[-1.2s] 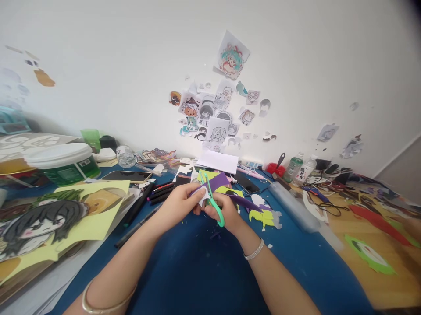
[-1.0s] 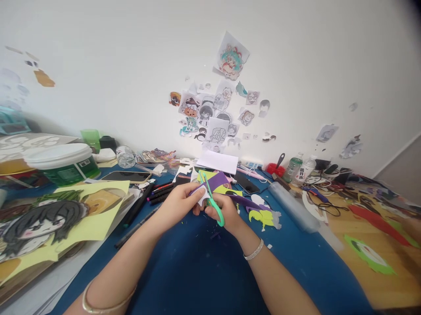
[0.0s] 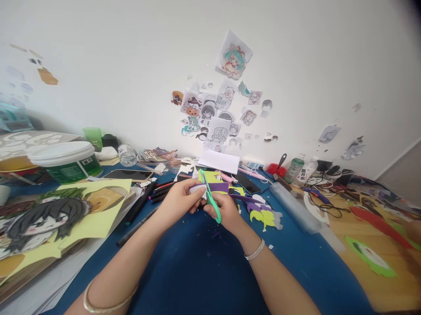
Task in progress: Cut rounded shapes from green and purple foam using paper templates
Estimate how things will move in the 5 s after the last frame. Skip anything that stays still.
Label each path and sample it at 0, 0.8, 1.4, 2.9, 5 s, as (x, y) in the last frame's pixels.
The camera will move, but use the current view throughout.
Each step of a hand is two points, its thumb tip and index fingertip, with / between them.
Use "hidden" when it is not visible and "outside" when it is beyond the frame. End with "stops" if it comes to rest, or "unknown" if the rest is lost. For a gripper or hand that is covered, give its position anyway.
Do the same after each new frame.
green-handled scissors: (210, 198) (211, 199) (212, 198) (213, 197) (225, 192)
large purple foam sheet: (218, 187) (220, 191) (221, 189) (225, 193) (231, 189)
right hand: (204, 207)/(204, 207) (204, 209)/(202, 206) (204, 207)/(205, 208) (206, 205)/(205, 206) (225, 196)/(213, 199)

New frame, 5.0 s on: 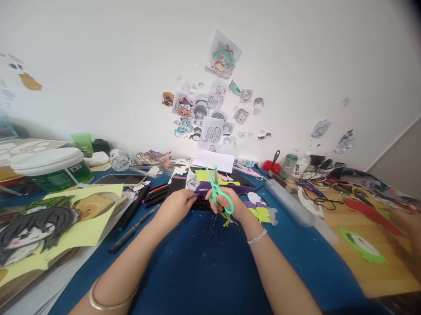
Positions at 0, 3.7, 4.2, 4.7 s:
green-handled scissors: (218, 192) (201, 192) (202, 192) (210, 193)
large purple foam sheet: (225, 188) (199, 178) stops
small white paper template: hidden (195, 189) (196, 189) (203, 193)

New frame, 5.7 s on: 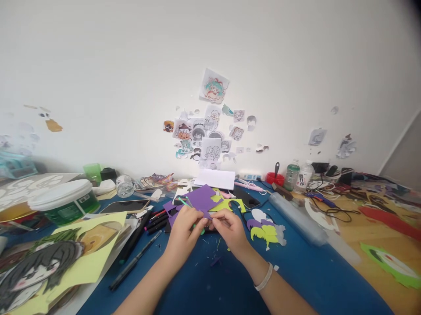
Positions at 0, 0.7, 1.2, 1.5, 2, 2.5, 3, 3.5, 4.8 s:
green-handled scissors: (186, 205) (201, 230) (201, 223) (196, 222) (196, 242) (175, 246) stops
small white paper template: (209, 219) (208, 215) (207, 214) (209, 215) (205, 223) (207, 217) (210, 212) (203, 214) (250, 139)
small rounded purple foam piece: hidden hidden hidden (217, 212) (221, 206) (218, 220) hidden hidden (229, 233)
left hand: (205, 218)/(205, 225) (204, 217)/(203, 227) (208, 220)/(208, 229) (203, 220)/(203, 229) (200, 224)/(199, 234) (201, 223)/(198, 234) (204, 218)/(202, 227) (201, 216)/(196, 228) (204, 223)/(201, 233)
right hand: (214, 220)/(211, 219) (212, 220)/(208, 220) (214, 214)/(211, 218) (217, 210)/(214, 215) (225, 204)/(224, 208) (222, 216)/(222, 222) (205, 226)/(202, 229) (204, 226)/(201, 227) (251, 140)/(247, 140)

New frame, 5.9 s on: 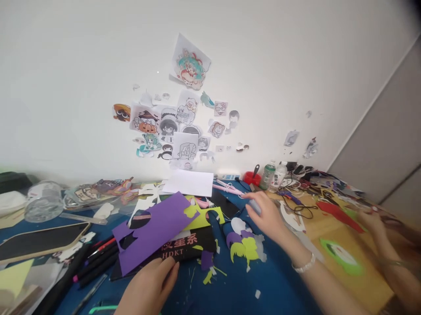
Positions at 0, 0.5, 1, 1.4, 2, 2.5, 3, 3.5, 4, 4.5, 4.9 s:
small rounded purple foam piece: (207, 260) (207, 260) (207, 260) (207, 260) (207, 260) (207, 257) (200, 258) (196, 268) (196, 267) (195, 262) (192, 260)
small lime green foam cutout: (250, 249) (250, 249) (253, 255) (251, 251) (228, 252) (180, 251) (185, 257) (191, 262) (191, 260) (186, 258) (186, 253)
left hand: (176, 263)/(174, 275) (181, 267)/(180, 274) (188, 272)/(189, 275) (188, 272)/(189, 278) (197, 272)/(200, 259) (176, 255)/(174, 266) (182, 258)/(176, 272) (190, 265)/(187, 280) (190, 263)/(189, 277) (193, 262)/(191, 270) (189, 260)/(189, 268)
right hand: (249, 204)/(243, 197) (251, 250)/(244, 234) (253, 242)/(252, 244) (257, 251)/(251, 242) (227, 262)/(231, 260) (205, 261)/(218, 262) (204, 258)/(206, 261) (202, 258)/(203, 269) (202, 255)/(202, 263) (200, 257)/(196, 249) (198, 266)/(194, 245)

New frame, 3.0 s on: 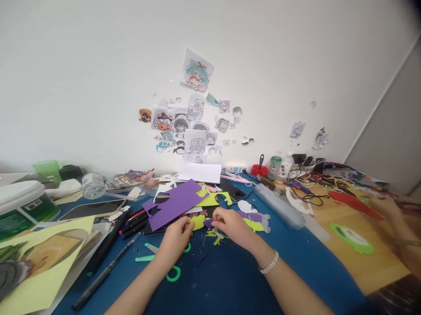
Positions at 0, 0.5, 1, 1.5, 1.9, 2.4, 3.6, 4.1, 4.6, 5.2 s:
small rounded purple foam piece: (209, 223) (206, 230) (206, 229) (205, 223) (203, 220) (203, 220) (206, 223) (195, 216) (205, 232) (202, 225)
small lime green foam cutout: (197, 222) (202, 225) (202, 224) (198, 220) (197, 215) (198, 216) (201, 217) (191, 212) (199, 226) (205, 222)
left hand: (195, 223)/(191, 233) (202, 226)/(199, 238) (201, 225)/(201, 236) (203, 221)/(202, 229) (200, 217)/(200, 226) (199, 217)/(202, 226) (204, 223)/(202, 223) (194, 218)/(192, 218) (207, 227)/(204, 228) (211, 232)/(210, 236)
right hand: (213, 223)/(215, 225) (211, 223)/(211, 230) (211, 220)/(211, 226) (209, 219)/(206, 215) (207, 225)/(203, 211) (208, 225)/(203, 212) (211, 217)/(207, 213) (204, 224)/(209, 229) (206, 225)/(207, 232) (218, 218)/(217, 223)

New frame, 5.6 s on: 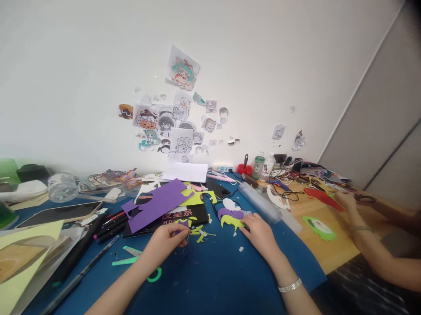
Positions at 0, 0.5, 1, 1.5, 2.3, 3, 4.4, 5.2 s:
lime green foam hair cutout: (236, 223) (231, 222) (192, 227) (190, 225) (187, 224) (182, 220) (195, 214) (191, 227)
rounded purple foam cutout: (238, 214) (238, 214) (238, 214) (237, 216) (241, 213) (192, 220) (194, 222) (188, 219)
left hand: (193, 229)/(191, 237) (193, 228)/(193, 239) (192, 226)/(192, 235) (190, 225)/(190, 231) (187, 224)/(188, 225) (185, 219)/(188, 226) (180, 215)/(184, 216) (188, 225)/(190, 237)
right hand: (243, 226)/(242, 227) (241, 220)/(239, 223) (203, 227)/(204, 227) (239, 216)/(241, 215) (245, 208)/(243, 215) (204, 223)/(197, 222) (199, 216)/(203, 219) (196, 226)/(204, 227)

